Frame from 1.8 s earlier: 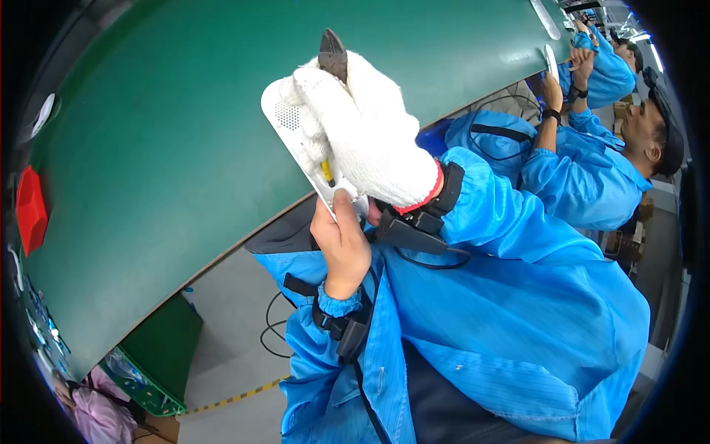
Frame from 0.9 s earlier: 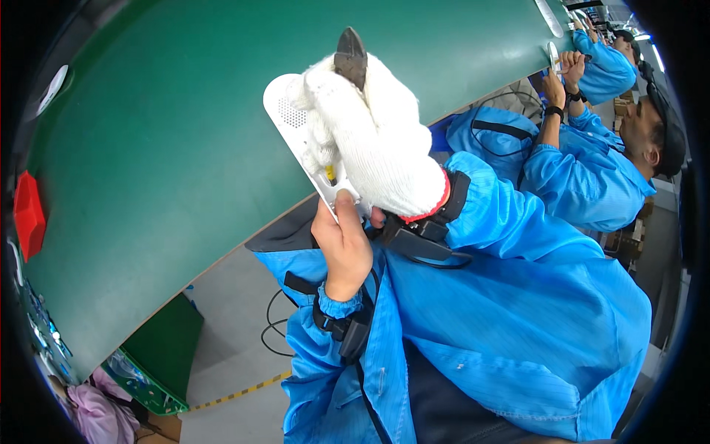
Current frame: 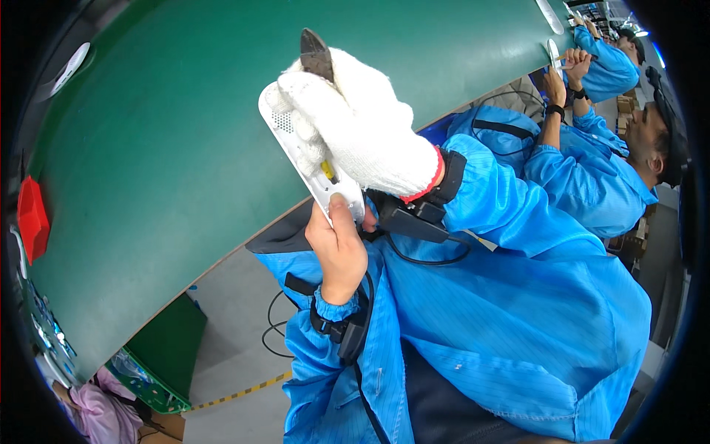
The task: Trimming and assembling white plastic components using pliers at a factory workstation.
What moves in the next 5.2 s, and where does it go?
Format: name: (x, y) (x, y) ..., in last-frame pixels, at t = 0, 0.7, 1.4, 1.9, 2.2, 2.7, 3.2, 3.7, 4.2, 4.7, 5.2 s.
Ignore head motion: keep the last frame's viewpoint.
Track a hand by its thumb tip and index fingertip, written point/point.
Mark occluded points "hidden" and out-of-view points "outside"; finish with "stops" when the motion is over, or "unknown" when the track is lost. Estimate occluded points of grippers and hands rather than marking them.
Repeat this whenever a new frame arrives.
yellow-handled cutting pliers: (318, 75) (329, 82) (389, 12) (387, 9) (383, 9) (382, 11) (383, 14) (358, 33) (312, 50) (281, 85) (283, 84)
curved white plastic shell: (307, 158) (308, 160) outside outside outside outside outside hidden hidden hidden hidden
curved white plastic shell: (71, 67) (71, 67) (71, 67) (71, 67) outside hidden (204, 121) (331, 200) (331, 189) (341, 196) (348, 198)
left hand: (335, 194)/(356, 195) (334, 195)/(356, 195) (154, 68)/(154, 55) outside (124, 23)/(119, 1) (129, 5)/(111, 9) (154, 131)/(235, 105) (300, 209)/(363, 185) (305, 204)/(356, 171) (305, 206)/(353, 181) (314, 211)/(364, 192)
right hand: (292, 88)/(293, 98) (312, 84)/(298, 99) outside outside outside/(355, 1) outside/(353, 0) outside (353, 5)/(323, 21) (268, 53)/(260, 80) (247, 94)/(253, 120) (248, 92)/(258, 126)

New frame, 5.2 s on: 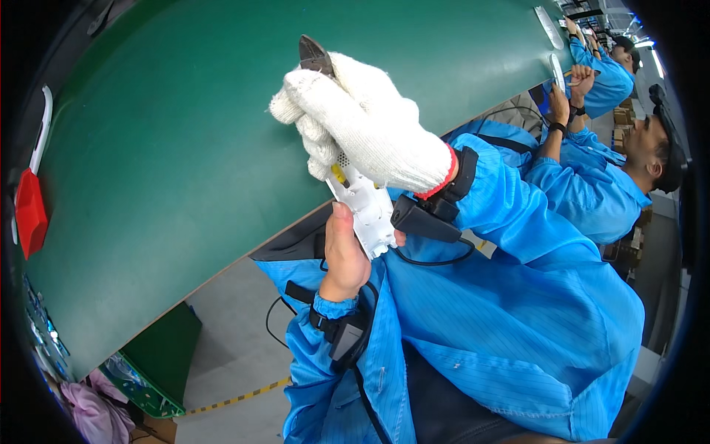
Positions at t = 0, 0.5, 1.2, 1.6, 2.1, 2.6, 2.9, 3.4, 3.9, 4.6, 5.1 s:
yellow-handled cutting pliers: (319, 78) (329, 111) (338, 92) (355, 85) (345, 82) (364, 73) (356, 102) (358, 107) (361, 96) (368, 84) (362, 92)
curved white plastic shell: (359, 198) (357, 221) (352, 202) (357, 186) (361, 195) (336, 165) (331, 170) (331, 172) (334, 171) (344, 165) (342, 158)
left hand: (331, 204)/(377, 190) (317, 217)/(361, 190) (317, 202)/(370, 185) (326, 196)/(366, 173) (351, 221)/(368, 191) (353, 197)/(365, 191) (353, 197)/(368, 189) (360, 205)/(366, 187) (355, 198)/(370, 192) (357, 193)/(374, 192) (358, 192)/(375, 192)
right hand: (291, 80)/(291, 114) (303, 116)/(299, 135) (314, 96)/(310, 114) (331, 89)/(327, 97) (322, 90)/(319, 95) (340, 69)/(325, 88) (331, 100)/(322, 120) (331, 109)/(328, 117) (338, 96)/(329, 109) (346, 85)/(334, 100) (341, 96)/(339, 104)

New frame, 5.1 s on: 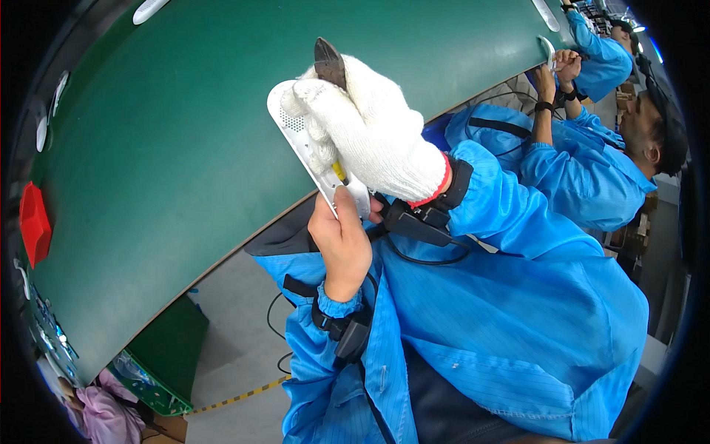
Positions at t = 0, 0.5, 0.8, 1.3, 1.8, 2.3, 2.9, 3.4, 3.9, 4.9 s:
yellow-handled cutting pliers: (332, 84) (334, 73) (320, 81) (373, 16) (362, 13) (359, 11) outside outside outside (377, 66)
curved white plastic shell: (315, 155) (322, 155) (316, 157) (342, 130) outside outside outside stops
curved white plastic shell: (151, 8) (151, 8) (151, 8) (151, 8) (151, 8) (151, 8) (151, 8) outside hidden (231, 135)
left hand: (340, 188)/(359, 186) (343, 185)/(362, 184) (340, 182)/(359, 184) (337, 192)/(336, 180) (115, 83)/(116, 62) (118, 35)/(120, 16) (154, 70)/(154, 55) (160, 71)/(157, 56) (152, 70)/(149, 56) (188, 131)/(246, 99)
right hand: (307, 92)/(310, 98) (308, 75)/(308, 90) (294, 92)/(303, 95) outside/(335, 2) outside outside outside outside outside (359, 11)/(326, 45)

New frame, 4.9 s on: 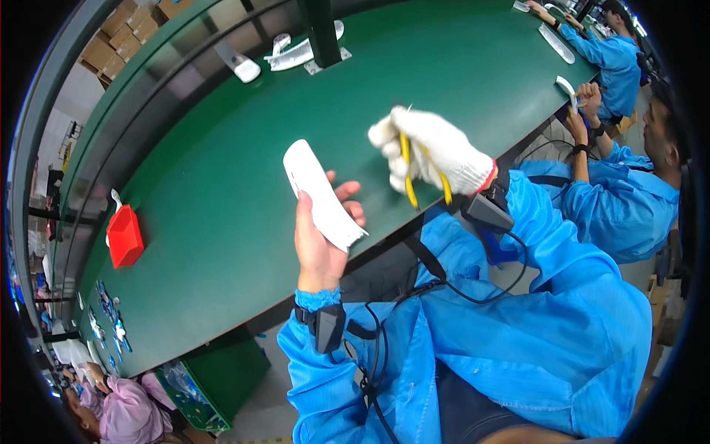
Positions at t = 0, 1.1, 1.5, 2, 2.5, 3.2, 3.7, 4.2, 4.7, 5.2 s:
yellow-handled cutting pliers: (413, 151) (343, 181) (346, 172) (355, 193) (370, 167) (360, 188) (373, 153) (373, 171) (377, 164) (381, 160)
curved white plastic shell: (322, 198) (393, 253) (393, 246) (398, 265) (389, 243) (389, 254) (375, 220) (371, 220) (374, 216) (376, 215)
left hand: (295, 191)/(333, 174) (352, 244)/(379, 220) (358, 244)/(394, 222) (362, 246)/(390, 220) (362, 249)/(399, 228) (367, 247)/(387, 221) (391, 249)/(403, 245) (391, 244)/(406, 241) stops
right hand: (396, 115)/(380, 140) (324, 188)/(324, 197) (327, 176)/(328, 188) (331, 197)/(330, 202) (350, 167)/(345, 183) (342, 189)/(342, 184) (353, 155)/(347, 170) (355, 172)/(352, 185) (364, 165)/(358, 175) (363, 163)/(358, 173)

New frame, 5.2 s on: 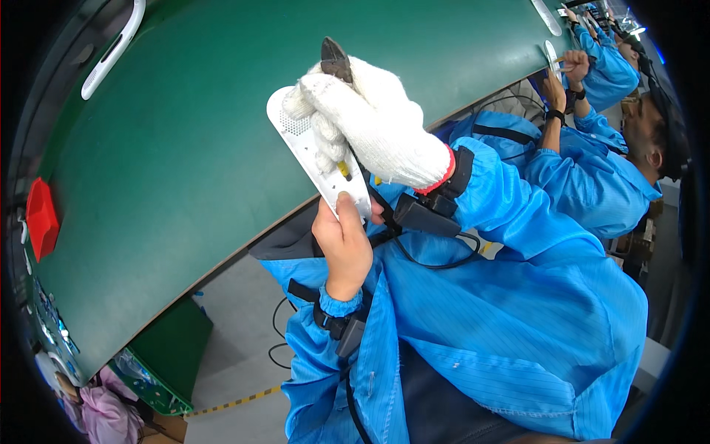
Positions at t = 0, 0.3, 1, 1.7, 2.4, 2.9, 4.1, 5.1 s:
yellow-handled cutting pliers: (338, 82) (330, 85) (335, 85) (331, 92) (374, 48) (366, 24) (366, 31) (367, 35)
curved white plastic shell: (317, 158) (316, 161) (317, 160) (318, 166) (332, 169) outside outside outside
curved white plastic shell: (115, 50) (115, 50) (115, 50) (115, 50) (115, 50) (115, 50) outside (252, 57)
left hand: (341, 192)/(360, 187) (341, 196)/(361, 194) (340, 199)/(360, 197) (341, 202)/(358, 197) (336, 213)/(345, 205) (137, 107)/(135, 96) outside (190, 139)/(181, 93)
right hand: (312, 84)/(301, 100) (304, 84)/(298, 100) (305, 85)/(296, 99) (304, 92)/(299, 115) (355, 12)/(335, 39) outside/(340, 9) outside/(339, 17) outside/(340, 5)

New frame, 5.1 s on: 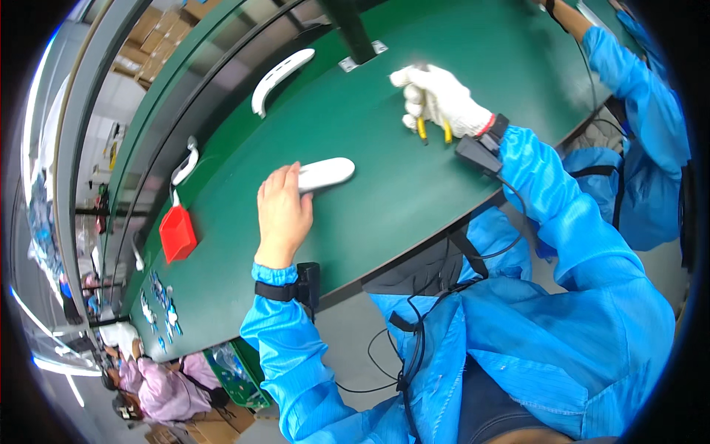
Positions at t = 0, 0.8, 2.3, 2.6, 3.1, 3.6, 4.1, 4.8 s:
yellow-handled cutting pliers: (427, 105) (428, 110) (373, 142) (373, 143) (377, 142) (375, 149) (382, 146) (390, 142)
curved white plastic shell: (316, 176) (374, 215) (421, 222) (422, 222) (425, 225) (426, 232) (424, 230) (420, 224)
left hand: (306, 196)/(295, 164) (382, 237)/(377, 207) (386, 213)/(438, 204) (387, 213)/(440, 204) (388, 217)/(444, 213) stops
right hand: (408, 73)/(399, 83) (408, 73)/(399, 89) (354, 148)/(360, 166) (356, 147)/(361, 169) (361, 144)/(364, 166) (356, 153)/(363, 168) (364, 147)/(366, 168) (371, 147)/(376, 164)

